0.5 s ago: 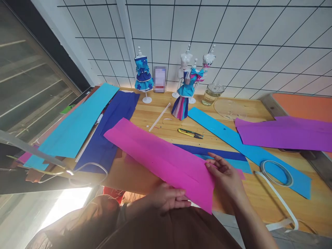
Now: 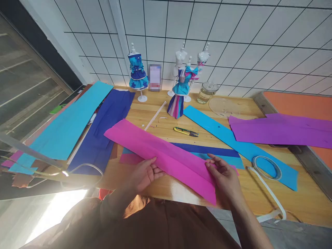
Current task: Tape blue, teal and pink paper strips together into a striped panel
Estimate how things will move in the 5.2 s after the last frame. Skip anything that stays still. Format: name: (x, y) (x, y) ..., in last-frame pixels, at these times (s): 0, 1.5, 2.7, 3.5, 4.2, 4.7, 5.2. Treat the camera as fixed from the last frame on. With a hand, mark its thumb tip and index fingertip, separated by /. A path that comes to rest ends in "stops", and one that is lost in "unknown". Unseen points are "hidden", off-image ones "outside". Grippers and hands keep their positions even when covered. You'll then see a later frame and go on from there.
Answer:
large pink paper sheet: (162, 156) (155, 145) (151, 148) (150, 150) (148, 152) (167, 141) (176, 139)
yellow and black thread snips: (186, 131) (186, 131) (202, 141) (194, 173) (179, 166) (215, 144) (225, 149)
left hand: (159, 158)/(162, 156) (144, 140)/(142, 136) (141, 166)/(143, 162) (135, 159)/(133, 155) (127, 163)/(124, 158) (153, 163)/(151, 161) (167, 158)/(163, 156)
right hand: (207, 163)/(208, 155) (189, 163)/(188, 158) (199, 142)/(198, 139) (197, 172)/(193, 170) (177, 169)/(176, 166) (207, 147)/(210, 150) (218, 151)/(218, 152)

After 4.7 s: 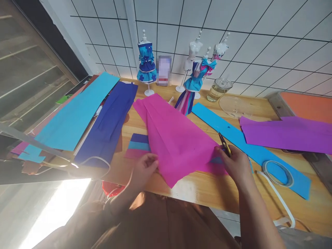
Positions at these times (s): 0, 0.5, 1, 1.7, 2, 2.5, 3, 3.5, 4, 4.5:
large pink paper sheet: (174, 138) (183, 137) stops
yellow and black thread snips: (225, 145) (235, 151) (218, 181) (217, 179) (215, 179) (215, 179) (216, 182) (215, 206) (213, 205) (210, 200)
left hand: (160, 160)/(158, 158) (174, 157)/(170, 153) (182, 159)/(177, 158) (189, 167)/(186, 165) (192, 173)/(190, 172) (189, 175)/(180, 177) (197, 177)/(198, 182) (204, 187)/(199, 191) (203, 192)/(200, 194) (200, 193)/(199, 194)
right hand: (217, 147)/(218, 151) (227, 153)/(226, 154) (212, 185)/(206, 193) (211, 183)/(200, 181) (209, 184)/(199, 182) (209, 183)/(198, 181) (210, 186)/(198, 183) (219, 201)/(210, 218) (211, 192)/(202, 205) (209, 190)/(202, 205)

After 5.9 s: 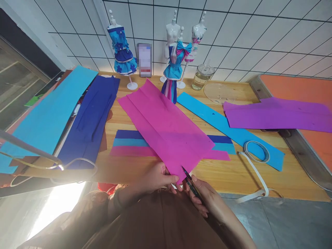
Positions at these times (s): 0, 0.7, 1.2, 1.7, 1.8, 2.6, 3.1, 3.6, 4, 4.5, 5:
large pink paper sheet: (166, 129) (166, 129) (166, 129) (166, 130) (165, 130) (165, 131) (165, 130) (165, 130) (165, 130) (165, 124) (173, 129)
yellow and black thread snips: (191, 185) (191, 184) (189, 182) (186, 178) (186, 178) (185, 178) (184, 177) (184, 177) (192, 180) (198, 187) (205, 180)
left hand: (184, 180)/(183, 183) (183, 180)/(182, 183) (183, 182)/(183, 184) (183, 182)/(182, 182) (183, 182)/(182, 182) (183, 184)/(182, 183) (183, 183)/(181, 182) (173, 163)/(175, 163) (175, 160)/(179, 162) (191, 150)/(193, 151) (209, 154)/(204, 165)
right hand: (192, 176)/(187, 191) (190, 177)/(187, 191) (190, 175)/(185, 191) (186, 171)/(184, 192) (186, 171)/(184, 192) (185, 172)/(185, 193) (184, 172)/(182, 191) (183, 172)/(186, 191) (191, 173)/(192, 193) (199, 179)/(189, 189) (211, 174)/(196, 178)

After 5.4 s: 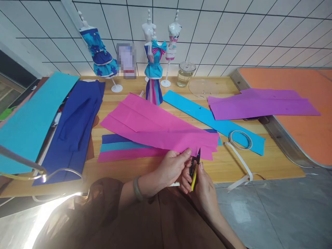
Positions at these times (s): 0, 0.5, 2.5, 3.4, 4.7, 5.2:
large pink paper sheet: (157, 128) (157, 129) (154, 127) hidden (117, 108) (117, 108)
yellow and black thread snips: (195, 169) (196, 169) (191, 170) (187, 168) stops
small pink paper piece: hidden hidden (200, 150) (186, 154) (190, 153) (204, 152)
left hand: (193, 149)/(190, 165) (193, 151)/(192, 166) (189, 146)/(186, 155) unknown
right hand: (200, 162)/(187, 169) (201, 162)/(188, 171) (195, 164)/(184, 170) (188, 167)/(188, 178) (195, 159)/(195, 152) (209, 155)/(209, 156)

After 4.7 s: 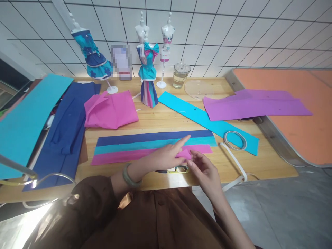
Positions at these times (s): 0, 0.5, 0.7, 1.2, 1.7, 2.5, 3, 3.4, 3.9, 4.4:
small pink paper piece: (184, 155) (199, 153) (207, 150) (214, 147) stops
left hand: (187, 159)/(191, 136) (191, 156)/(195, 134) (192, 152)/(199, 143) (200, 153)/(202, 155) (203, 152)/(206, 152) (209, 159)/(210, 148) stops
right hand: (189, 161)/(189, 154) (203, 157)/(203, 157) (211, 152)/(211, 152) (218, 146)/(218, 148) (220, 147)/(219, 145) stops

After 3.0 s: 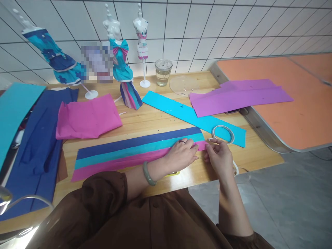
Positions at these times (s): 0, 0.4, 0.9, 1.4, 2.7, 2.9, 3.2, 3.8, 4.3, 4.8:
left hand: (198, 158)/(197, 148) (198, 158)/(197, 148) (198, 159)/(197, 147) (197, 158)/(197, 148) (197, 157)/(194, 150) (197, 158)/(195, 150) (197, 157)/(195, 150) (192, 157)/(191, 154) (183, 170)/(187, 168) (171, 180)/(176, 176)
right hand: (205, 143)/(209, 141) (207, 143)/(210, 142) (206, 144)/(208, 142) (206, 143)/(207, 141) (208, 153)/(209, 141) (205, 153)/(206, 138) (205, 153)/(209, 138) (201, 155)/(201, 140) (204, 155)/(206, 139) (205, 156)/(205, 141)

